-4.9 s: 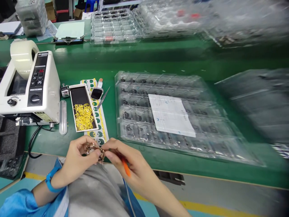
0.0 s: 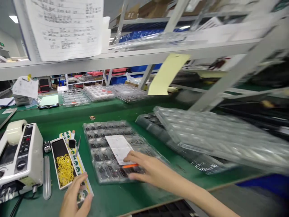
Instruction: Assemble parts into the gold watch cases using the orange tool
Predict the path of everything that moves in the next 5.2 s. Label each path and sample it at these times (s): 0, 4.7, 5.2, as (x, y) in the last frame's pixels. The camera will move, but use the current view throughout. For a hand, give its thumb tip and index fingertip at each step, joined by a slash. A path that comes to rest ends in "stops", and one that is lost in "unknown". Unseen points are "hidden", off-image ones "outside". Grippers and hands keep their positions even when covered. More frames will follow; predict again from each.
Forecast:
left hand: (86, 190)/(87, 176) outside outside

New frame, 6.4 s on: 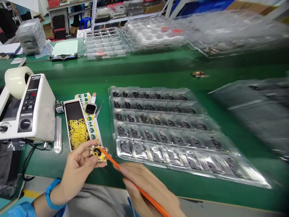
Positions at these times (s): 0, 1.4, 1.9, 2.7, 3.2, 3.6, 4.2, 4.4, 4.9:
orange stick tool: (133, 183) (163, 198) (125, 187) (124, 182) (137, 172) (146, 152) (149, 208) (146, 188) (143, 170)
gold watch case: (98, 153) (97, 162) (97, 163) (78, 150) (69, 152) (86, 158) (102, 160) (103, 159) (106, 163)
small yellow ring: (95, 154) hidden (95, 164) (92, 172) hidden hidden hidden hidden hidden
gray metal watch part: (125, 147) (125, 147) (125, 147) (125, 147) (125, 147) (124, 147) (113, 174) (112, 170) (108, 165)
left hand: (100, 155)/(99, 141) (109, 163)/(103, 158) (98, 163)/(105, 156) (79, 157)/(81, 142) (70, 156)/(69, 142) (86, 166)/(85, 147) (112, 173)/(108, 178) (113, 172)/(107, 174) (106, 171)/(108, 149)
right hand: (124, 176)/(113, 171) (170, 215)/(132, 188) (105, 163)/(101, 162) (96, 161)/(101, 172) (122, 158)/(116, 157) (132, 145)/(128, 150) (118, 171)/(113, 164) (119, 170)/(116, 177) (114, 162)/(113, 171)

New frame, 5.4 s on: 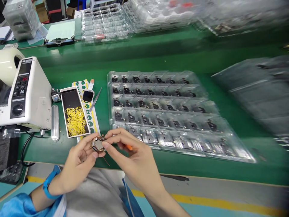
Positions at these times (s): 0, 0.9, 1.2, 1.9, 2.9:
orange stick tool: (129, 147) (112, 151) (128, 180) (119, 170) (124, 178)
gold watch case: (99, 145) (95, 144) (93, 148) (93, 151) (92, 157)
left hand: (102, 150)/(103, 133) (96, 145)/(101, 145) (100, 150)/(89, 147) (95, 151)/(103, 142) (100, 158)/(94, 155)
right hand: (104, 141)/(105, 149) (102, 141)/(101, 146) (105, 158)/(97, 158) (101, 150)/(98, 150) (103, 156)/(99, 161)

